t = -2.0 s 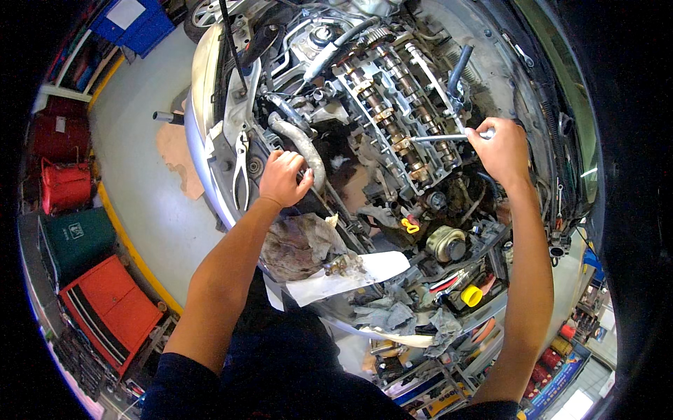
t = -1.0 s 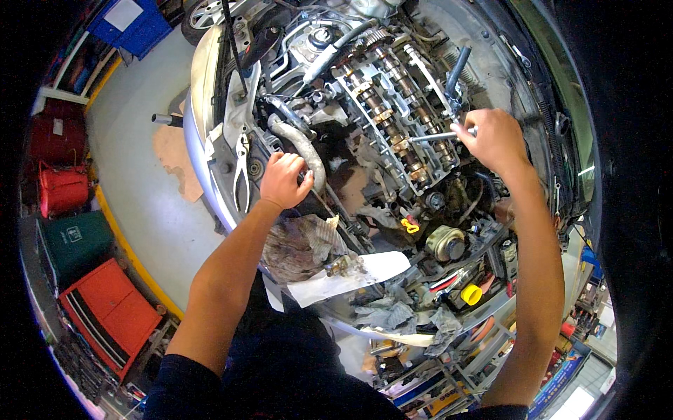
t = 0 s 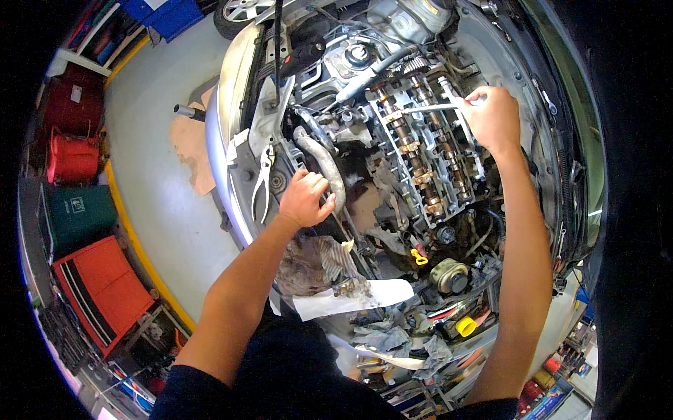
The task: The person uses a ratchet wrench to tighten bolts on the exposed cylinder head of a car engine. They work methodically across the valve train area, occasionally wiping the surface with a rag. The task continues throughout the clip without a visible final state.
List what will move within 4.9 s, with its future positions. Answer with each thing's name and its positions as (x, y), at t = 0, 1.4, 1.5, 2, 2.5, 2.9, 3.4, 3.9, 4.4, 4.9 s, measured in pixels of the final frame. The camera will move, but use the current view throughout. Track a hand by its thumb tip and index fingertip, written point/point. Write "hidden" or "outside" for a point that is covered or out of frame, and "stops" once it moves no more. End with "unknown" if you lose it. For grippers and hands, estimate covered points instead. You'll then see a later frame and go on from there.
ratchet wrench with long socket extension: (448, 106) (434, 96) (435, 94) (435, 95) (428, 96) (431, 98) (434, 93) (425, 101) (423, 98) (423, 95)
right hand: (458, 100)/(470, 103) (446, 86)/(463, 85) (440, 87)/(456, 84) (442, 80)/(463, 81) (436, 81)/(460, 82) (437, 91)/(461, 86) (447, 88)/(459, 82) (435, 97)/(447, 92) (432, 92)/(452, 90) (421, 86)/(446, 89)

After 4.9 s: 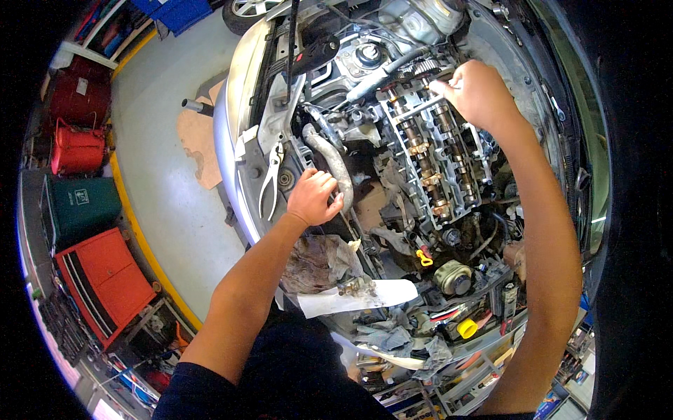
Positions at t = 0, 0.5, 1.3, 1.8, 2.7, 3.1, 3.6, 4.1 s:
ratchet wrench with long socket extension: (435, 99) (427, 104) (437, 102) (462, 122) (462, 147) stops
right hand: (434, 90)/(459, 94) (434, 101)/(457, 94) (442, 92)/(464, 95) (473, 119)/(486, 116) (473, 142)/(485, 143) (463, 152)/(476, 140) (459, 149)/(479, 146) (463, 158)/(474, 142)

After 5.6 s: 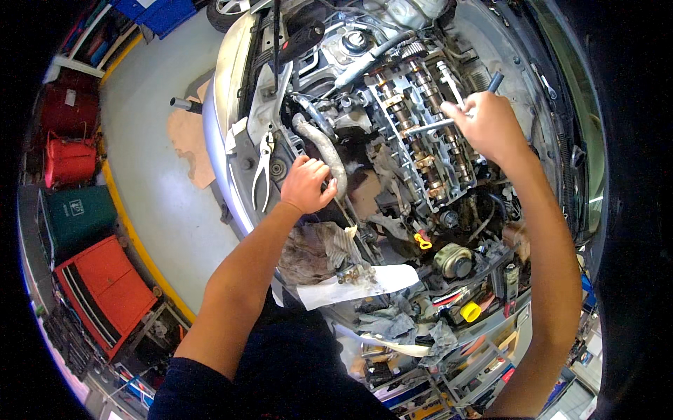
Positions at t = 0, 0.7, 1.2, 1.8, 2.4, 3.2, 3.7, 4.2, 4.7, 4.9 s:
ratchet wrench with long socket extension: (445, 123) (452, 124) (466, 123) (455, 123) (458, 120) (469, 170) (471, 173) (464, 171) (466, 172) (476, 169)
right hand: (450, 112)/(472, 124) (459, 123)/(471, 120) (477, 119)/(489, 122) (460, 118)/(482, 119) (470, 113)/(490, 115) (483, 168)/(495, 170) (476, 181)/(492, 174) (473, 174)/(491, 178) (476, 169)/(491, 175) (487, 170)/(499, 170)

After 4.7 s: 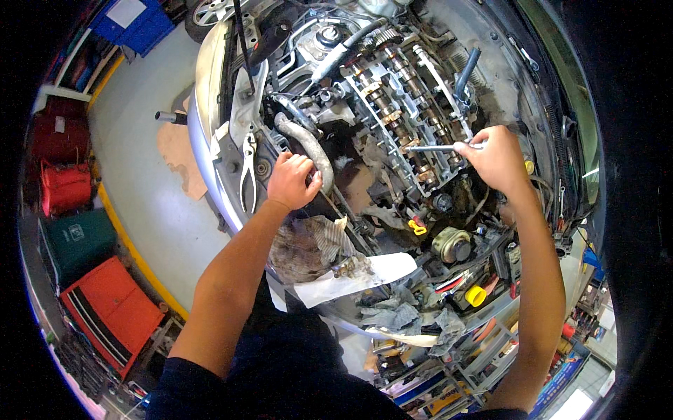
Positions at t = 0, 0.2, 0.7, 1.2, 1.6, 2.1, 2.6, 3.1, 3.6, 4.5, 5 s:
ratchet wrench with long socket extension: (449, 148) (459, 143) (465, 138) (459, 141) (454, 135) (453, 136) (473, 173) (478, 178) (474, 175) (477, 174) (474, 179)
right hand: (458, 144)/(476, 149) (470, 143)/(483, 142) (477, 136)/(489, 138) (463, 142)/(480, 138) (462, 129)/(479, 134) (466, 131)/(480, 132) (486, 172)/(497, 176) (488, 177)/(499, 181) (485, 173)/(499, 175) (488, 172)/(491, 170) (480, 184)/(495, 182)

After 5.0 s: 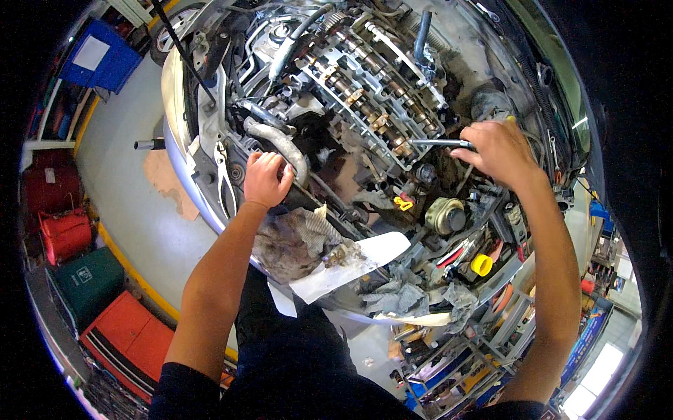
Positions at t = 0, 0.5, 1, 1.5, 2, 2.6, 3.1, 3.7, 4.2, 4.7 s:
ratchet wrench with long socket extension: (449, 142) (454, 142) (458, 140) (469, 143) (453, 151) (436, 147) (443, 145) (434, 146) (439, 145) (421, 96)
right hand: (457, 146)/(473, 141) (460, 145)/(473, 137) (468, 145)/(476, 140) (481, 149)/(490, 142) (465, 155)/(475, 148) (449, 148)/(466, 146) (447, 133)/(470, 142) (445, 139)/(466, 142) (449, 147)/(464, 142) (436, 95)/(447, 90)

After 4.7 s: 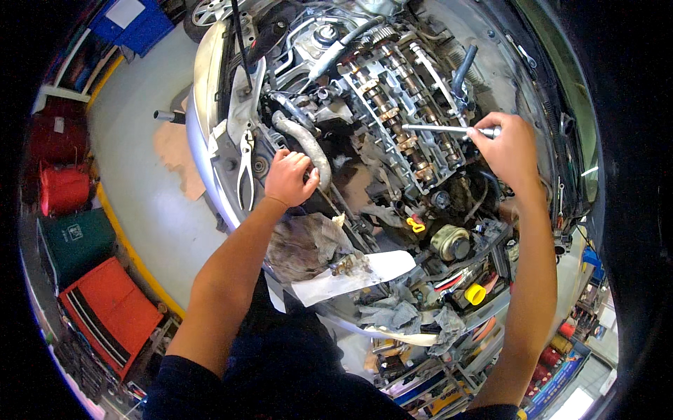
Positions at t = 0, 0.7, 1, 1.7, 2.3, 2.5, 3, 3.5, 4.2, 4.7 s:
ratchet wrench with long socket extension: (457, 129) (438, 100) (437, 99) (426, 92) (431, 97) (432, 100) (425, 105) (415, 101) (424, 86) (423, 64)
right hand: (472, 132)/(481, 129) (450, 98)/(461, 95) (448, 97)/(460, 90) (437, 85)/(454, 84) (446, 94)/(460, 89) (442, 98)/(458, 95) (438, 109)/(448, 99) (421, 92)/(447, 95) (435, 81)/(453, 81) (435, 55)/(453, 58)

